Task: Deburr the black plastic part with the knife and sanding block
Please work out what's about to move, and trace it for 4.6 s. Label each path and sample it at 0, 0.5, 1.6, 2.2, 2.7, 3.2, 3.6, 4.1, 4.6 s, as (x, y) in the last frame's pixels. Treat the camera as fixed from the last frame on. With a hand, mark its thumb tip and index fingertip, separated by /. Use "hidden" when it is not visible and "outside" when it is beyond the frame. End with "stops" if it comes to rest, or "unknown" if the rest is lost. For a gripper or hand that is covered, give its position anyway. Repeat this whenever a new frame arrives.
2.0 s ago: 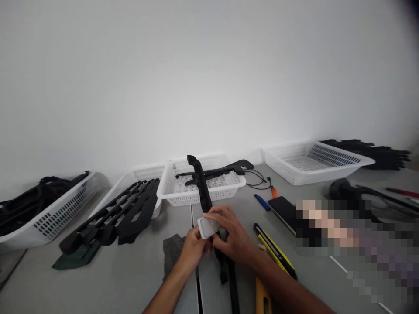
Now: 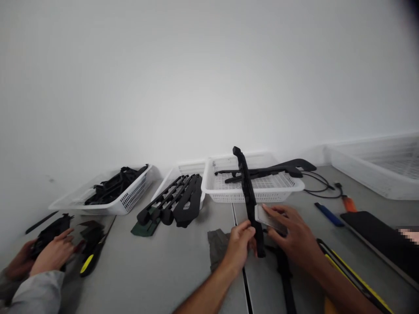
long black plastic part: (250, 197) (247, 197) (253, 188) stops
white-grey sanding block: (267, 216) (266, 224) (266, 220) (266, 219) (265, 215) (263, 216) (260, 219) (260, 222) (261, 218)
left hand: (257, 225)/(256, 231) (248, 217)/(248, 226) (249, 216)/(249, 231) (256, 219)/(257, 223) (262, 226)/(263, 223) (264, 230)/(261, 225) (268, 232)/(262, 232) (270, 233)/(263, 237) (270, 231)/(264, 232)
right hand: (271, 225)/(262, 206) (273, 234)/(257, 213) (270, 232)/(258, 212) (268, 227)/(258, 208) (265, 224)/(258, 203) (264, 224)/(256, 205) (261, 227)/(255, 208) (257, 232)/(256, 213) (262, 225)/(260, 210)

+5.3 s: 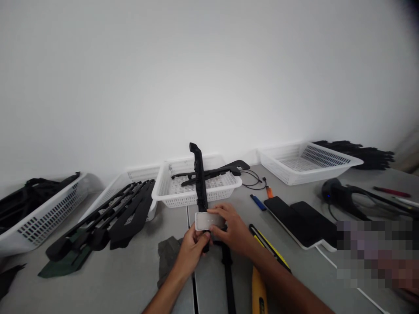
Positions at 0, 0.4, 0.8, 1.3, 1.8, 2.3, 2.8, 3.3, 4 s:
left hand: (213, 231)/(210, 228) (206, 226)/(209, 234) (204, 224)/(209, 236) (204, 224)/(210, 237) (204, 225)/(209, 234) (203, 225)/(208, 228) (204, 224)/(209, 229) stops

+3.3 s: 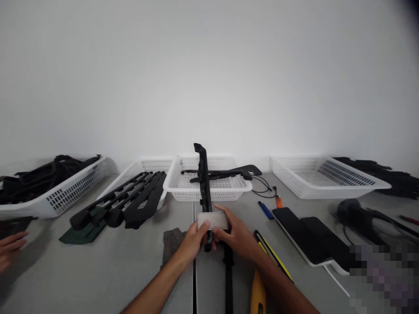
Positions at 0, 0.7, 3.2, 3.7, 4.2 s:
long black plastic part: (206, 194) (206, 194) (213, 200) stops
white-grey sanding block: (212, 221) (211, 221) (217, 213) (217, 212) hidden
left hand: (211, 219)/(213, 228) (210, 219)/(215, 228) (224, 235)/(225, 231) (228, 241)/(230, 234) (222, 231)/(222, 232)
right hand: (215, 228)/(213, 206) (218, 223)/(214, 205) (220, 211)/(222, 218) (221, 211)/(221, 216) unknown

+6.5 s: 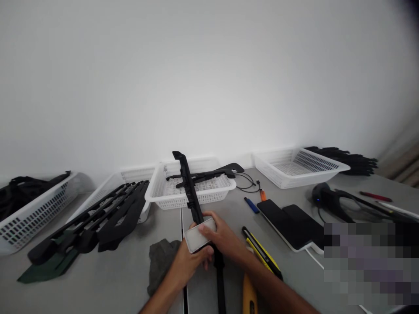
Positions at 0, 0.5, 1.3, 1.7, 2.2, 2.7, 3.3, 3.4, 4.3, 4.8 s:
long black plastic part: (194, 204) (194, 204) (195, 201) (195, 207) (197, 209) (202, 208) (204, 209) (204, 211) (200, 210) (193, 208)
white-grey sanding block: (200, 235) (204, 226) (206, 222) (206, 227) (204, 236) (209, 226) (209, 222) (210, 221) (203, 236) (203, 236)
left hand: (213, 246)/(209, 226) (214, 244)/(207, 230) (204, 233)/(206, 225) (208, 236)/(200, 219) (214, 250)/(206, 222) (216, 253)/(212, 238) (210, 238)/(212, 226) (209, 237)/(211, 227) (204, 238)/(208, 232) (198, 228)/(201, 224)
right hand: (199, 226)/(200, 216) (211, 210)/(208, 214) (207, 216)/(207, 211) (209, 220)/(204, 214) (196, 247)/(199, 204) (203, 227)/(206, 201) (204, 222)/(199, 206) (205, 222)/(202, 204) (191, 244)/(203, 202) (193, 245)/(203, 202)

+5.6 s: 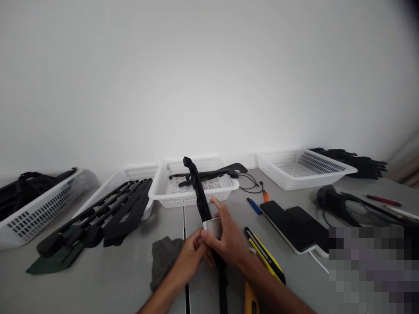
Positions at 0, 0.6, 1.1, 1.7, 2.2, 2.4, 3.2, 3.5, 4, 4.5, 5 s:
long black plastic part: (204, 208) (205, 209) (206, 209) (206, 208) (202, 209) (202, 209) (196, 204) (196, 204) (200, 207) (202, 208) (207, 208)
white-grey sanding block: (212, 228) (210, 228) (215, 223) (216, 223) (208, 231) (213, 226) (205, 237) (203, 241) (208, 232) (212, 227) (214, 223)
left hand: (212, 238)/(211, 245) (211, 239)/(211, 251) (214, 238)/(217, 240) (213, 237)/(215, 240) (207, 238)/(213, 233) (206, 232)/(212, 229) (194, 224)/(197, 233) (193, 224)/(197, 233) (205, 231)/(208, 235) (207, 234)/(211, 234) (211, 238)/(214, 234)
right hand: (206, 231)/(211, 198) (203, 232)/(208, 199) (205, 225)/(214, 204) (206, 227)/(215, 216) (203, 239)/(207, 218) (205, 232)/(210, 212) (192, 251)/(202, 230) (192, 252)/(200, 233) (201, 235)/(207, 223) (205, 232)/(211, 218) (206, 225)/(212, 215)

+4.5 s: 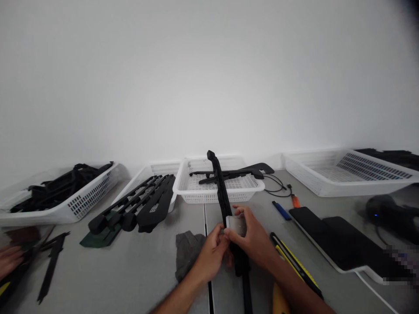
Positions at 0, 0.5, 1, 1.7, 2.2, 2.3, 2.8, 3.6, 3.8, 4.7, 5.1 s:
long black plastic part: (225, 206) (230, 206) (229, 209) (229, 209) (228, 208) (226, 208) (222, 205) (214, 199) (216, 200) (216, 200) (220, 202)
white-grey sanding block: (236, 226) (238, 222) (240, 219) (240, 220) (237, 226) (234, 228) (233, 227) (224, 240) (238, 217) (223, 236) (230, 223)
left hand: (231, 232)/(234, 232) (235, 237)/(237, 233) (233, 233)/(234, 232) (234, 233)/(234, 235) (229, 229)/(233, 227) (229, 230)/(235, 229) (229, 229)/(232, 225) (214, 217)/(214, 212) (216, 218)/(217, 213) (213, 218)/(213, 212) (218, 223)/(218, 220)
right hand: (228, 230)/(234, 217) (229, 223)/(235, 214) (233, 220)/(237, 211) (232, 221)/(236, 212) (229, 228)/(234, 209) (227, 231)/(232, 211) (227, 229)/(237, 226) (224, 242)/(229, 239) (234, 221)/(237, 213) (229, 249)/(220, 232) (231, 233)/(228, 220)

